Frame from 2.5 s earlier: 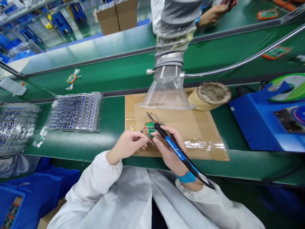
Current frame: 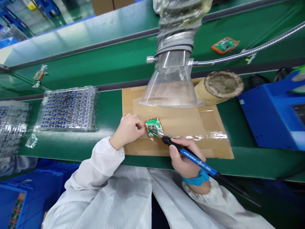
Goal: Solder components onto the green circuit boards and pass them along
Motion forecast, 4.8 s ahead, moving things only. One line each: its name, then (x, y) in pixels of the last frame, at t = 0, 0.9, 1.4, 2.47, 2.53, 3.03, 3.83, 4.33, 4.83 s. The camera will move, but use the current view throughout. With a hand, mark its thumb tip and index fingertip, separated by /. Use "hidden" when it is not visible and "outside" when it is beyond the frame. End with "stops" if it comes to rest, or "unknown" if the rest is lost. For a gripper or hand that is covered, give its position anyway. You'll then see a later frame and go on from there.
blue and black soldering iron: (187, 153) (187, 153) (249, 135) (206, 142) (207, 142) (207, 144) (199, 143) (159, 144) (159, 143)
green circuit board with orange rim: (154, 128) (155, 126) (159, 127) (153, 121) (142, 112) (49, 65) stops
green circuit board with orange rim: (225, 45) (225, 45) (225, 45) hidden hidden hidden (133, 99) (141, 128) (143, 128)
left hand: (141, 128)/(141, 132) (141, 128)/(141, 132) (140, 128)/(140, 132) (131, 114)/(126, 115) (125, 105)/(121, 106) unknown
right hand: (168, 145)/(170, 142) (169, 146)/(170, 143) (227, 121)/(241, 111) (191, 133)/(195, 128) (191, 134)/(195, 128) (190, 135)/(195, 128) (183, 137)/(187, 130) (151, 142)/(149, 130) (152, 140)/(151, 129)

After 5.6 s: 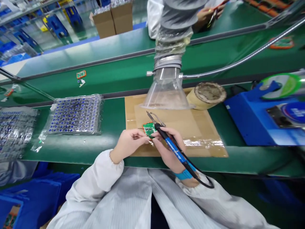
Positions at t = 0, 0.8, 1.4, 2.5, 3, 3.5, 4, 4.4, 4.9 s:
blue and black soldering iron: (172, 144) (173, 142) (188, 149) (179, 150) (178, 150) (180, 151) (214, 146) (233, 125) (214, 147)
green circuit board with orange rim: (150, 130) (151, 129) (152, 131) (152, 131) (152, 130) (152, 131) (152, 131) (152, 132) (141, 135)
left hand: (150, 139)/(147, 140) (149, 135)/(148, 138) (141, 131)/(139, 135) (140, 131)/(138, 135) (141, 131)/(139, 135) (141, 131)/(139, 136) (141, 132)/(139, 136) (138, 135)/(139, 136) (133, 135)/(132, 137)
right hand: (155, 140)/(161, 131) (155, 135)/(162, 129) (171, 143)/(172, 141) (164, 143)/(165, 141) (163, 144)/(165, 142) (164, 144)/(166, 142) (190, 138)/(191, 137) (217, 115)/(224, 110) (191, 137)/(201, 134)

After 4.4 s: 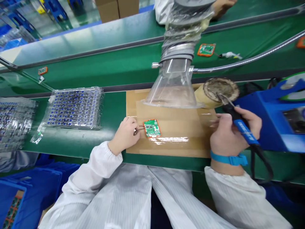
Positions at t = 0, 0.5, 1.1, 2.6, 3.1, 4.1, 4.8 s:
blue and black soldering iron: (241, 126) (217, 148) (170, 152) (165, 153) (163, 155) (163, 157) (197, 148)
green circuit board with orange rim: (152, 128) (144, 132) (140, 131) (139, 131) (139, 129) (140, 129) (142, 129)
left hand: (138, 131)/(138, 133) (132, 131)/(131, 133) (131, 133)/(131, 135) (132, 132)/(132, 136) (132, 132)/(131, 136) (132, 132)/(131, 135) (130, 135)/(131, 135)
right hand: (225, 114)/(233, 109) (193, 136)/(205, 134) (156, 146)/(157, 143) (152, 147)/(154, 144) (150, 147)/(151, 144) (149, 148)/(149, 145) (179, 139)/(183, 136)

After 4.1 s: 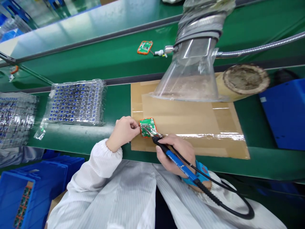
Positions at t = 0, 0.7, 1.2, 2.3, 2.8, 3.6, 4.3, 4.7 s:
blue and black soldering iron: (173, 157) (214, 147) (222, 151) hidden (170, 146) (182, 143) (194, 145) (191, 143)
green circuit board with orange rim: (148, 127) (151, 127) (152, 73) (131, 49) stops
green circuit board with orange rim: (144, 47) (144, 47) (144, 47) (154, 136) (150, 132) (160, 130) (171, 131) (171, 131)
small blue component: hidden hidden hidden hidden hidden (125, 120) (137, 130) (144, 135)
left hand: (136, 129)/(136, 132) (135, 132)/(136, 132) (134, 80)/(130, 81) (134, 131)/(143, 127) (81, 103)/(81, 100) (124, 114)/(123, 120) (164, 137)/(162, 140) (156, 133)/(155, 137)
right hand: (157, 146)/(158, 143) (191, 137)/(196, 134) (195, 139)/(202, 135) unknown

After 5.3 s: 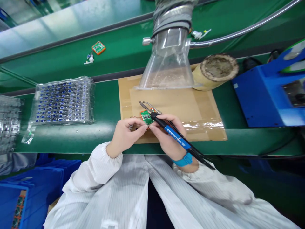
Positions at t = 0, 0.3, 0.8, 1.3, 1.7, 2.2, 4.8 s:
blue and black soldering iron: (171, 132) (178, 132) (187, 137) (180, 138) (178, 140) (179, 140) hidden
green circuit board with orange rim: (147, 118) (147, 119) (148, 119) (148, 118) (148, 118) (148, 118) (52, 57)
green circuit board with orange rim: (212, 5) (212, 5) (212, 5) (212, 5) (212, 5) (212, 5) (119, 92)
small blue component: (132, 128) (131, 122) hidden hidden hidden hidden hidden
left hand: (148, 126)/(146, 130) (138, 121)/(137, 125) (137, 120)/(136, 124) (137, 119)/(136, 124) (136, 120)/(136, 123) (137, 120)/(137, 124) (116, 105)/(111, 106)
right hand: (150, 125)/(157, 119) (158, 126)/(165, 119) (170, 131)/(171, 128) (162, 131)/(163, 129) stops

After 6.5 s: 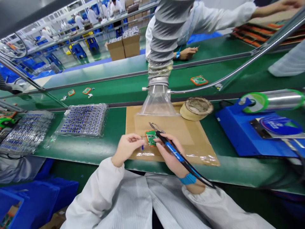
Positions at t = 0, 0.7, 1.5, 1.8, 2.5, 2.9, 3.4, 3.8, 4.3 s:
blue and black soldering iron: (172, 148) (168, 145) (169, 140) (168, 139) (169, 140) (169, 140) (169, 140) (168, 142) (187, 152)
green circuit board with orange rim: (152, 137) (150, 133) (151, 131) (151, 131) (151, 131) (151, 131) (151, 131) (151, 132) (154, 137)
small blue component: (142, 147) (139, 143) hidden hidden hidden hidden hidden hidden (140, 137)
left hand: (145, 141)/(141, 142) (149, 143)/(149, 145) (150, 140)/(151, 141) (150, 140)/(151, 142) (151, 138)/(151, 141) (149, 138)/(150, 141) (150, 138)/(150, 141) (149, 138)/(149, 140) (145, 138)/(144, 141)
right hand: (157, 143)/(159, 136) (152, 139)/(157, 134) (153, 136)/(158, 130) (153, 134)/(158, 130) (153, 133)/(158, 130) (152, 134)/(158, 129) (153, 133)/(159, 130) (153, 135)/(156, 131) (171, 146)/(172, 143)

